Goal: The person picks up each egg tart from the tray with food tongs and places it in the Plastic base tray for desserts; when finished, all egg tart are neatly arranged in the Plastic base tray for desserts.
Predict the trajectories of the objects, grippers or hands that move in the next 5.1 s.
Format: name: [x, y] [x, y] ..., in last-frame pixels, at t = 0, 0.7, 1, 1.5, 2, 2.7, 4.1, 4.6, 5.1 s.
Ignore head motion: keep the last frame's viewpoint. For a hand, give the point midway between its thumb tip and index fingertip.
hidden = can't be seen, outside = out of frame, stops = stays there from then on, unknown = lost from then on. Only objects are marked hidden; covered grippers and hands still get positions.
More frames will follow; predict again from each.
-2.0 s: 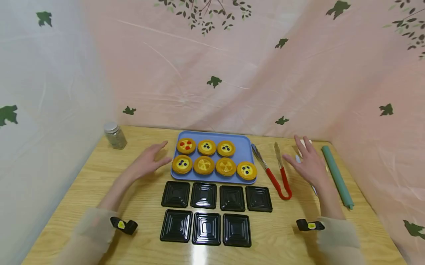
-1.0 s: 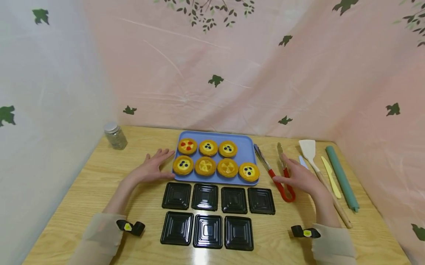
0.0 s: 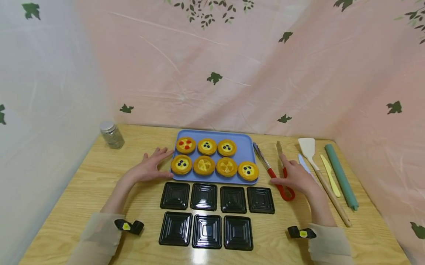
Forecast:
metal tongs with red handles: [276, 172] [276, 172] [277, 171] [278, 171] [282, 169] [284, 154] [227, 136] [218, 137] [213, 139]
right hand: [275, 167] [275, 167] [276, 167] [278, 169] [283, 168] [287, 154] [231, 136] [220, 139] [219, 143]

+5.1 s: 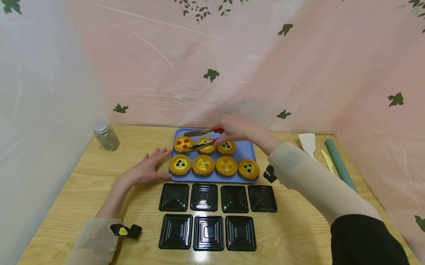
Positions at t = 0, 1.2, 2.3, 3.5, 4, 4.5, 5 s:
metal tongs with red handles: [211, 138] [211, 138] [215, 141] [215, 179] [212, 185] stops
egg tart with red strawberries: [183, 144] [183, 144] [184, 140] [178, 183] [176, 191] stops
right hand: [217, 141] [214, 141] [221, 145] [219, 181] [216, 187] [214, 189] [213, 190]

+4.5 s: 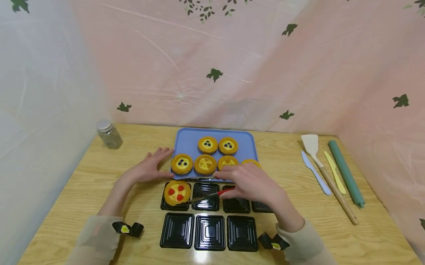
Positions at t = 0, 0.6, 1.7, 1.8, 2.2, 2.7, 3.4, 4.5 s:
metal tongs with red handles: [213, 187] [213, 187] [212, 187] [212, 187] [212, 187] [212, 187] [213, 188] [228, 164]
right hand: [216, 188] [215, 189] [214, 189] [214, 190] [214, 190] [215, 189] [216, 189] [231, 166]

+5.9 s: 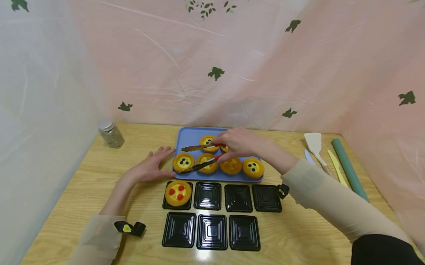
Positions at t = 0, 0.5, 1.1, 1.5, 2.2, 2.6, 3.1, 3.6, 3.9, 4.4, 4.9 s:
metal tongs with red handles: [212, 153] [212, 154] [212, 155] [212, 155] [213, 151] [225, 160] [237, 179] [243, 183] [243, 184] stops
egg tart with blueberries: [183, 163] [183, 163] [184, 163] [184, 163] [183, 156] [192, 161] [202, 180] [209, 187] [209, 189] stops
right hand: [215, 155] [216, 157] [216, 158] [215, 157] [218, 155] [231, 164] [241, 182] [247, 186] stops

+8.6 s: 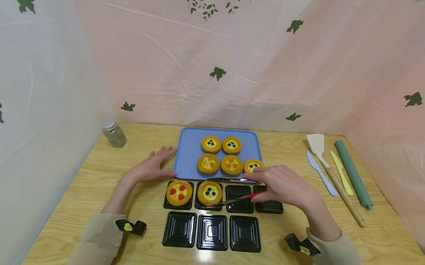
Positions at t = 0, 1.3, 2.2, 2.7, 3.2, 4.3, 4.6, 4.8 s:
metal tongs with red handles: [242, 188] [246, 137] [240, 138] [239, 139] [238, 139] [240, 136] [247, 133] [255, 138]
egg tart with blueberries: [211, 144] [211, 144] [211, 144] [211, 144] [211, 144] [211, 140] [215, 133] [221, 138]
right hand: [247, 191] [250, 141] [242, 140] [242, 143] [242, 141] [243, 138] [251, 136] [259, 142]

